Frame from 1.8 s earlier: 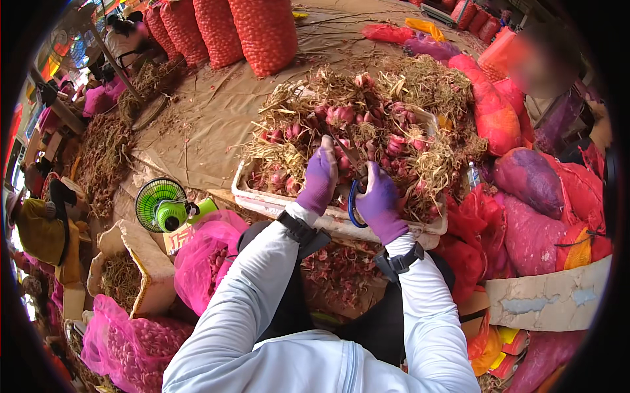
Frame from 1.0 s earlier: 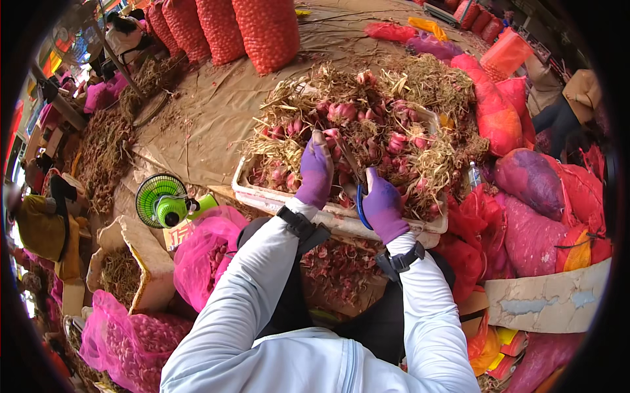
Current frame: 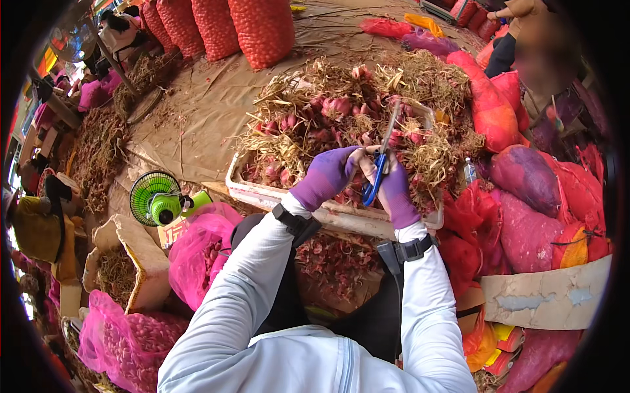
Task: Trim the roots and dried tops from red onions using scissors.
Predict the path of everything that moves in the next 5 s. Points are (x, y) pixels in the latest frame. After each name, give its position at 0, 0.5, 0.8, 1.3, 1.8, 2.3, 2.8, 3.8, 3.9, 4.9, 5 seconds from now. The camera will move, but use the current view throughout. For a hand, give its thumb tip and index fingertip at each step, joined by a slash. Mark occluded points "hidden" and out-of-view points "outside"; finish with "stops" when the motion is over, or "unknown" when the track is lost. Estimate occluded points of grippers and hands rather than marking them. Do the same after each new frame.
blue-handled scissors: (381, 157) (396, 162) (370, 155) (347, 176) (350, 176) (352, 176) (352, 176) (385, 152) (382, 152) (359, 154) (360, 154)
small red onion cluster: (361, 160) (357, 158) (326, 142) (327, 136) (325, 134) (330, 136) (332, 139) (359, 155) (359, 156) (353, 158) (354, 158)
left hand: (358, 152)/(359, 154) (348, 140)/(355, 153) (306, 124)/(325, 137) (316, 127)/(330, 131) (307, 123)/(321, 120) (321, 130)/(332, 126) (321, 132)/(334, 133) (362, 158)/(369, 148) (362, 162)/(370, 149) (358, 160)/(359, 155) (351, 159)/(353, 155)
right hand: (364, 159)/(367, 153) (377, 156)/(379, 149) (353, 162)/(381, 145) (332, 185)/(357, 170) (333, 192)/(361, 167) (343, 180)/(361, 168) (347, 183)/(359, 169) (365, 158)/(378, 145) (362, 162)/(374, 148) (370, 169)/(379, 146) (367, 170)/(375, 146)

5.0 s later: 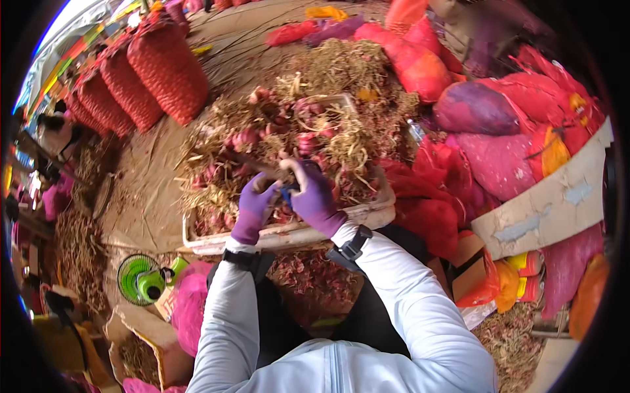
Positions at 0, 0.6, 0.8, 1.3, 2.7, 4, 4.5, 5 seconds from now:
blue-handled scissors: (277, 175) (297, 166) (301, 166) (314, 152) (274, 176) (312, 159) (322, 161) (312, 154)
small red onion cluster: (275, 180) (276, 177) (288, 182) (289, 171) hidden hidden hidden hidden
left hand: (274, 181)/(276, 176) (267, 176)/(268, 174) (282, 188)/(283, 176) (269, 177)/(264, 165) (193, 310)/(187, 308) (285, 180)/(289, 176) (297, 190)/(295, 168) (290, 158)/(302, 169)
right hand: (291, 185)/(285, 161) (280, 175)/(287, 164) (293, 170)/(294, 167) (292, 164)/(301, 144) (278, 181)/(280, 164) (299, 173)/(301, 153) (311, 173)/(307, 168) (296, 171)/(297, 149)

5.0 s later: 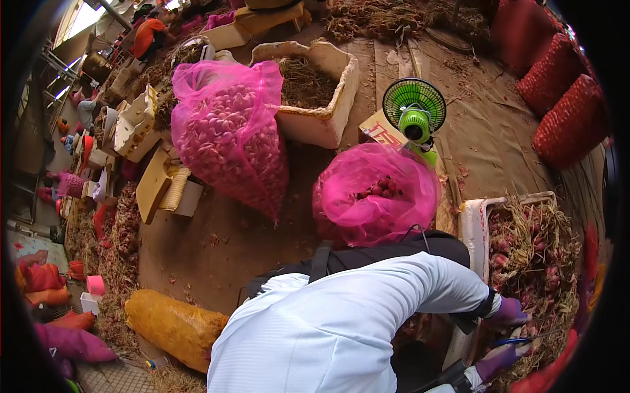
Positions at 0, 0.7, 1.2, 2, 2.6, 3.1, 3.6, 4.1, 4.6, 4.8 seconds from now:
blue-handled scissors: (522, 340) (526, 349) (518, 343) (502, 333) (512, 335) (514, 336) (516, 348) (508, 337) (520, 345) (512, 330)
red onion with loose skin: hidden hidden hidden (551, 283) (536, 290) (518, 326) (515, 338) (525, 309) (540, 282) (498, 180)
left hand: (525, 317)/(512, 324) (526, 331)/(521, 330) (532, 319)/(532, 319) (549, 281)/(550, 279) (533, 290)/(539, 283) (519, 324)/(525, 327) (526, 315)/(544, 305) (526, 307)/(526, 309) (540, 280)/(542, 279) (503, 176)/(501, 180)
right hand: (517, 327)/(528, 323) (520, 328)/(529, 319) (516, 278)/(520, 267) (490, 328)/(510, 331) (513, 328)/(508, 327) (507, 331)/(516, 329) (515, 340)/(518, 336) (505, 329)/(520, 332) (518, 335)/(524, 336) (506, 321)/(521, 321)

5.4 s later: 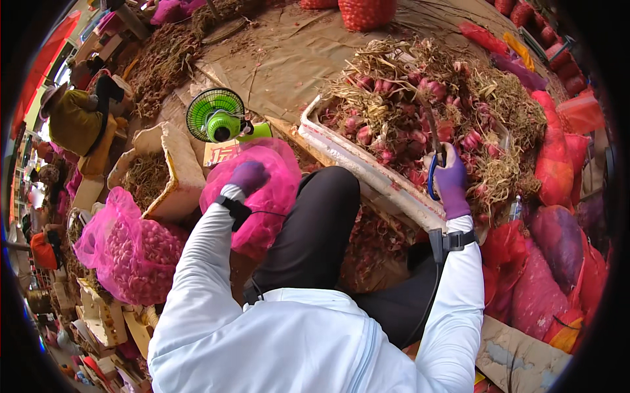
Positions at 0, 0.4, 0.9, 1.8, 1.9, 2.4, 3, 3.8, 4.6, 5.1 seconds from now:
blue-handled scissors: (436, 149) (453, 161) (409, 126) (376, 110) (384, 108) (383, 169) (469, 140) (471, 160) (479, 160) (447, 150)
red onion bunch with dried tops: hidden hidden hidden hidden hidden (325, 119) (452, 134) (446, 152) (452, 164) (429, 147)
left hand: (265, 174)/(259, 174) (373, 130)/(366, 124) (382, 120)/(381, 121) (359, 138)/(353, 135) (357, 130)/(351, 128) (332, 109)/(332, 114) (441, 128)/(440, 130) (436, 140)/(444, 150) (445, 161)/(448, 159) (418, 136)/(425, 141)
right hand: (423, 157)/(431, 147) (435, 151)/(438, 136) (399, 128)/(401, 106) (376, 119)/(373, 103) (378, 117)/(378, 104) (380, 157)/(368, 174) (452, 139)/(457, 127) (468, 151)/(465, 142) (462, 162)/(470, 146) (433, 154)/(442, 143)

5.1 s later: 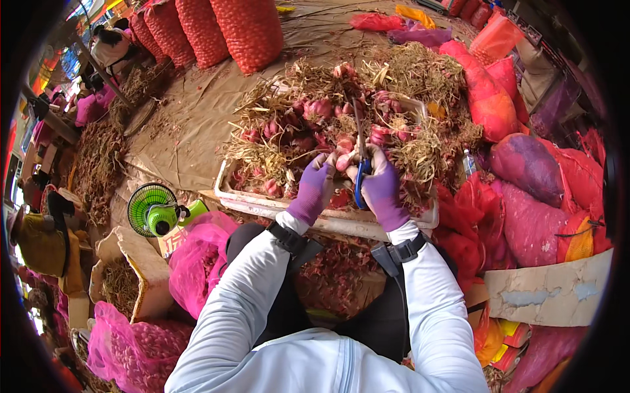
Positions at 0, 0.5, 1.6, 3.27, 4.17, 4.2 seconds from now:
blue-handled scissors: (362, 157) (336, 143) (353, 152) (359, 159) (391, 156) (392, 154)
red onion bunch with dried tops: (345, 161) hidden hidden hidden (361, 166) (360, 165)
left hand: (331, 155)/(341, 157) (309, 167)/(313, 160) (332, 158)/(331, 139) (320, 158)/(322, 146) (341, 153)/(339, 153) (341, 153)/(339, 154)
right hand: (349, 168)/(354, 153) (325, 160)/(334, 140) (359, 147)/(358, 147) (360, 150)/(358, 155) (373, 163)/(378, 151) (372, 163)/(378, 150)

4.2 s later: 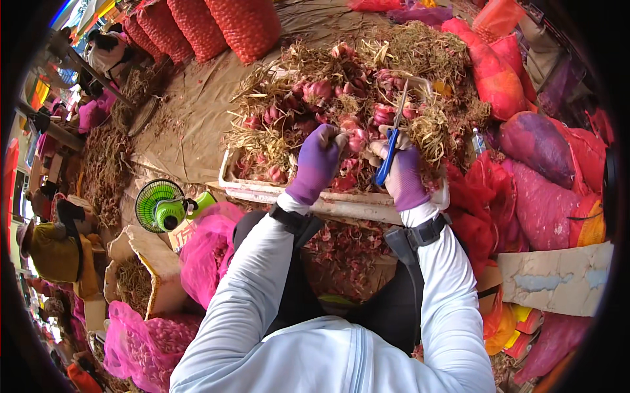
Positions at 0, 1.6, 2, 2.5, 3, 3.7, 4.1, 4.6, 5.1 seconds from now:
blue-handled scissors: (395, 134) (397, 135) (405, 131) (382, 136) (395, 141) (399, 142) (400, 141) (389, 145) (389, 146)
red onion bunch with dried tops: (362, 147) (358, 131) (366, 134) (350, 134) (356, 137) (369, 139) (370, 139) (364, 147) (368, 144)
left hand: (342, 136)/(340, 137) (351, 140)/(357, 139) (346, 143)/(353, 140) (336, 137)/(348, 146) (328, 129)/(336, 135) (353, 145)/(361, 134) (353, 143)/(360, 144) (349, 147)/(358, 143) (355, 149)/(362, 138)
right hand: (375, 144)/(380, 131) (377, 144)/(385, 127) (382, 140)/(394, 121) (367, 154)/(372, 129) (382, 151)/(381, 135) (391, 147)/(386, 136) (390, 148)/(386, 137) (374, 158)/(376, 142) (379, 157)/(377, 152)

